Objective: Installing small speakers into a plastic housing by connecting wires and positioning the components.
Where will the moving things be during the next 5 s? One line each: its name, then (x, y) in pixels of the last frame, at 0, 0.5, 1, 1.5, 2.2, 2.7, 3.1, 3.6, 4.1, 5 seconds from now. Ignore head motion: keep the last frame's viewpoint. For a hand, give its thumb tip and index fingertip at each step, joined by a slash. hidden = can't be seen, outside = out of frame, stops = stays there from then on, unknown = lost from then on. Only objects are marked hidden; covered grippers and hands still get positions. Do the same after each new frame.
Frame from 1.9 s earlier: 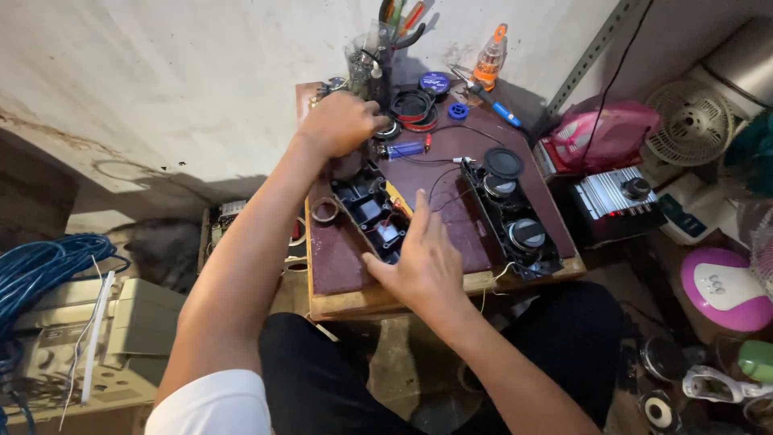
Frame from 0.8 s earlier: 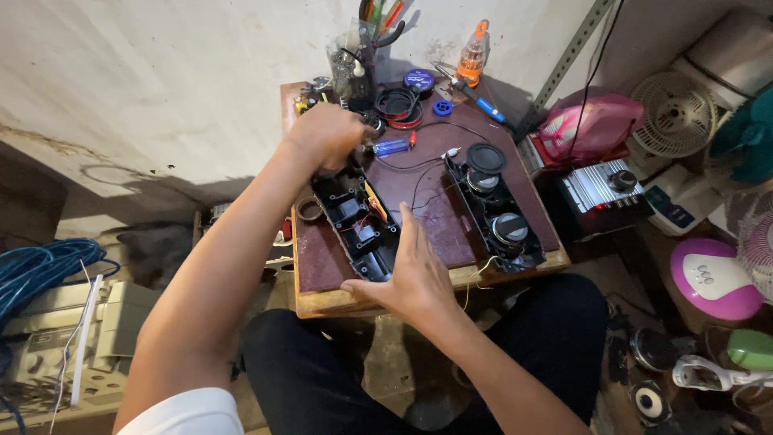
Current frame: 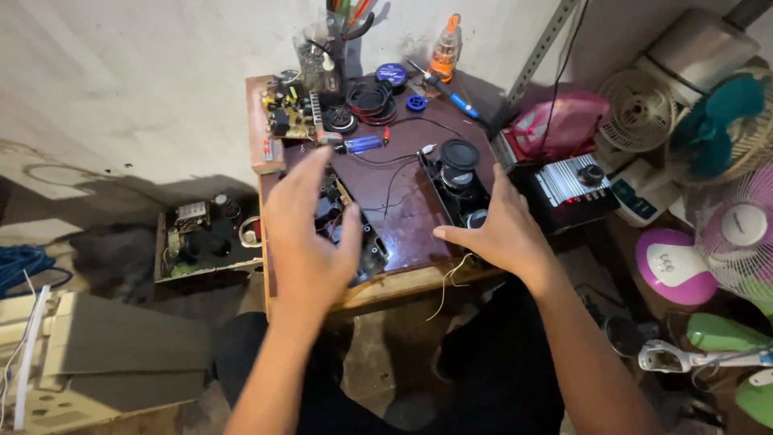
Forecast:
black housing half with two speakers: (457, 199) (470, 202) (488, 188) (471, 187) (463, 200) (462, 197) (464, 196) (463, 192) (466, 191) (473, 183)
round black speaker diaphragm disc: (459, 155) (458, 166) (450, 150) (429, 162) (423, 196) (430, 190) (431, 199) (408, 194) (400, 217) (409, 232)
left hand: (352, 208)/(333, 150) (408, 255)/(308, 233) (391, 253)/(297, 237) (454, 245)/(430, 213) (480, 278)/(468, 260) (408, 204)/(423, 178) (408, 211)/(441, 188) (398, 223)/(414, 177) (384, 237)/(405, 215) (407, 214)/(418, 204)
right hand: (439, 238)/(501, 168) (480, 230)/(496, 168) (504, 243)/(493, 142) (487, 235)/(468, 142) (501, 224)/(448, 162) (490, 234)/(452, 165) (494, 227)/(452, 166) (500, 214)/(452, 159) (505, 204)/(456, 159) (530, 175)/(532, 156)

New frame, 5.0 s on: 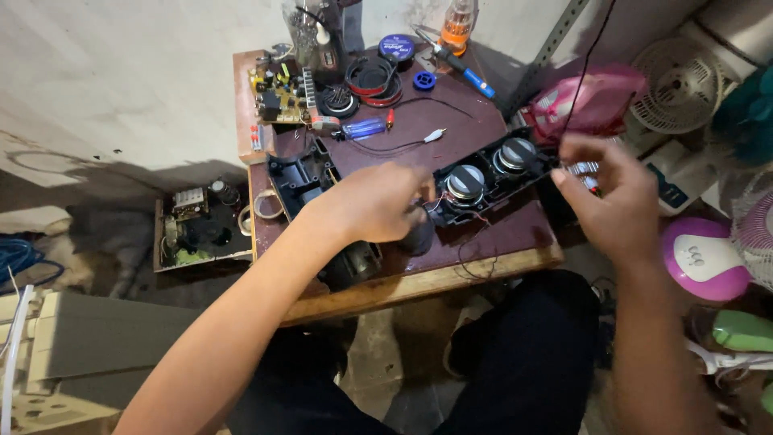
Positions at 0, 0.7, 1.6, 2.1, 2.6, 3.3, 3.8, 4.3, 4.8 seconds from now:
left hand: (415, 213)/(427, 202) (467, 292)/(472, 283) (466, 246)/(471, 250) (454, 250)/(465, 251) (440, 240)/(453, 237) (456, 257)/(465, 245) (481, 280)/(485, 280) (462, 264)/(463, 253) (465, 257)/(466, 253)
right hand: (560, 170)/(564, 147) (489, 237)/(497, 230) (481, 274)/(466, 270) (473, 234)/(470, 236) (478, 214)/(469, 207) (473, 243)/(468, 238) (469, 244)/(470, 235) (488, 241)/(491, 235) (471, 262)/(475, 252)

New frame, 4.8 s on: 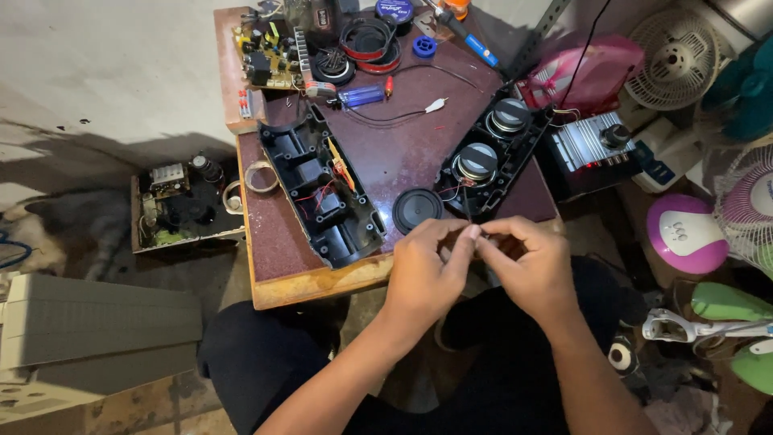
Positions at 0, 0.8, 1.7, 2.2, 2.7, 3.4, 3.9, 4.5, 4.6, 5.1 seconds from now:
black housing half with two speakers: (493, 146) (493, 146) (488, 143) (490, 137) (490, 128) (493, 121) (489, 126) (483, 129) (484, 130) (495, 126)
left hand: (472, 230)/(473, 227) (461, 232)/(462, 227) (454, 217)/(456, 191) (459, 218)/(463, 187) (462, 219)/(424, 162) (471, 215)/(463, 171) (472, 205)/(467, 169) (475, 203)/(471, 167) (476, 204)/(472, 169) (477, 211)/(474, 173)
right hand: (476, 237)/(480, 226) (501, 220)/(508, 208) (497, 152)/(503, 156) (506, 151)/(508, 158) (505, 136)/(503, 142) (496, 139)/(507, 124) (509, 148)/(511, 144) (503, 144)/(500, 146) (503, 141)/(500, 142) (514, 138)/(529, 153)

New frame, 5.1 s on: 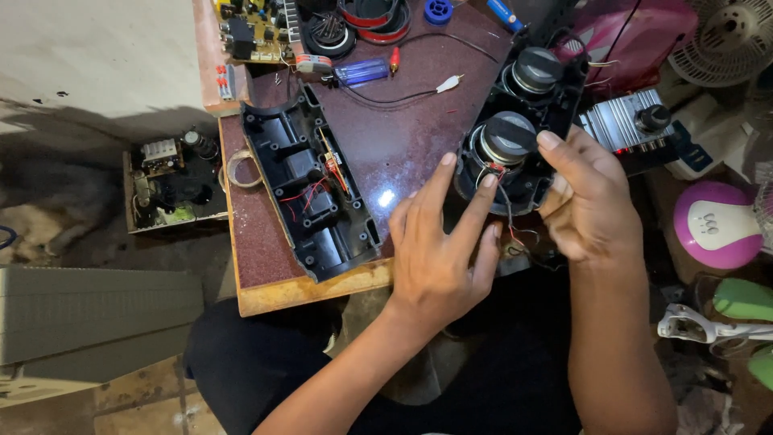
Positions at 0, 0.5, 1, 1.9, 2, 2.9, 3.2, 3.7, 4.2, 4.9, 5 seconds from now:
black housing half with two speakers: (521, 117) (534, 113) (534, 115) (535, 124) (533, 126) (523, 124) stops
left hand: (493, 224)/(492, 180) (491, 223)/(491, 179) (484, 225)/(493, 177) (475, 231)/(451, 170) (470, 234)/(450, 169) (474, 246)/(481, 195) (491, 215)/(486, 227) (470, 220)/(479, 224) (463, 237)/(474, 231) (473, 229)/(489, 204) (472, 234)/(497, 210)
right hand: (543, 133)/(559, 151) (551, 135)/(556, 123) (546, 140)/(559, 126) (547, 141)/(570, 131) (541, 140)/(565, 129) (527, 137)/(569, 131) (535, 140)/(581, 129) (566, 180)/(581, 160) (493, 219)/(502, 219) (484, 223)/(478, 214) (489, 227)/(478, 217)

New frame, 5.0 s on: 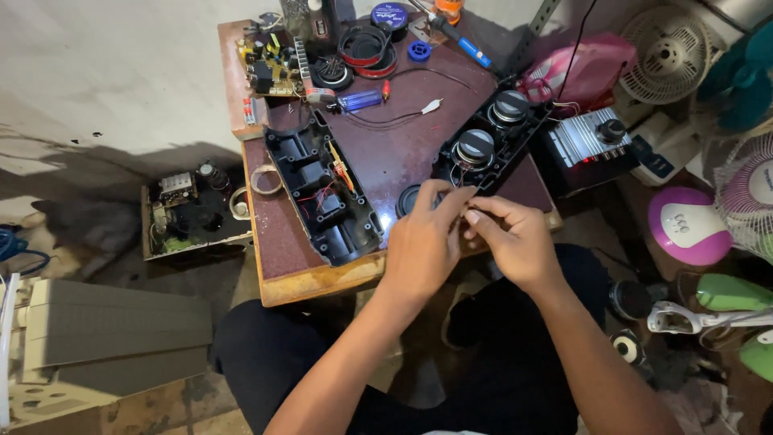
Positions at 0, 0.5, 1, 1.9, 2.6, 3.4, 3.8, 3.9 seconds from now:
left hand: (456, 216)/(473, 193) (470, 209)/(471, 201) (463, 206)/(460, 205) (464, 213)/(460, 217) (466, 208)/(466, 201) (448, 225)/(454, 217) (447, 231)/(453, 221) (443, 233)/(447, 220)
right hand: (470, 213)/(461, 206) (487, 206)/(475, 199) (484, 203)/(469, 202) (495, 208)/(484, 205) (554, 160)/(547, 147) (539, 163)/(540, 159) (518, 169)/(523, 174) (538, 163)/(543, 166)

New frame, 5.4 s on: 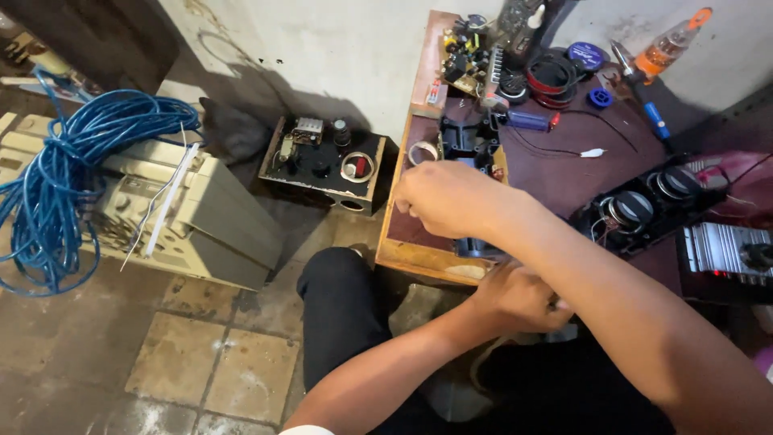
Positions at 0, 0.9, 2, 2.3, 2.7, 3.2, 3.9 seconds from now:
short thin wire piece: (396, 203) (441, 231) stops
short thin wire piece: hidden hidden hidden hidden hidden (688, 290) (724, 324)
left hand: (569, 299)/(546, 296) (588, 273)/(604, 274) (621, 274)/(617, 271) (618, 271)/(604, 270) (609, 272)/(596, 273) (599, 251)/(601, 245) (602, 259)/(602, 255)
right hand: (415, 213)/(414, 215) (606, 284)/(617, 278) (635, 277)/(625, 272) (625, 273)/(616, 269) (638, 272)/(629, 271) (715, 282)/(705, 282) outside

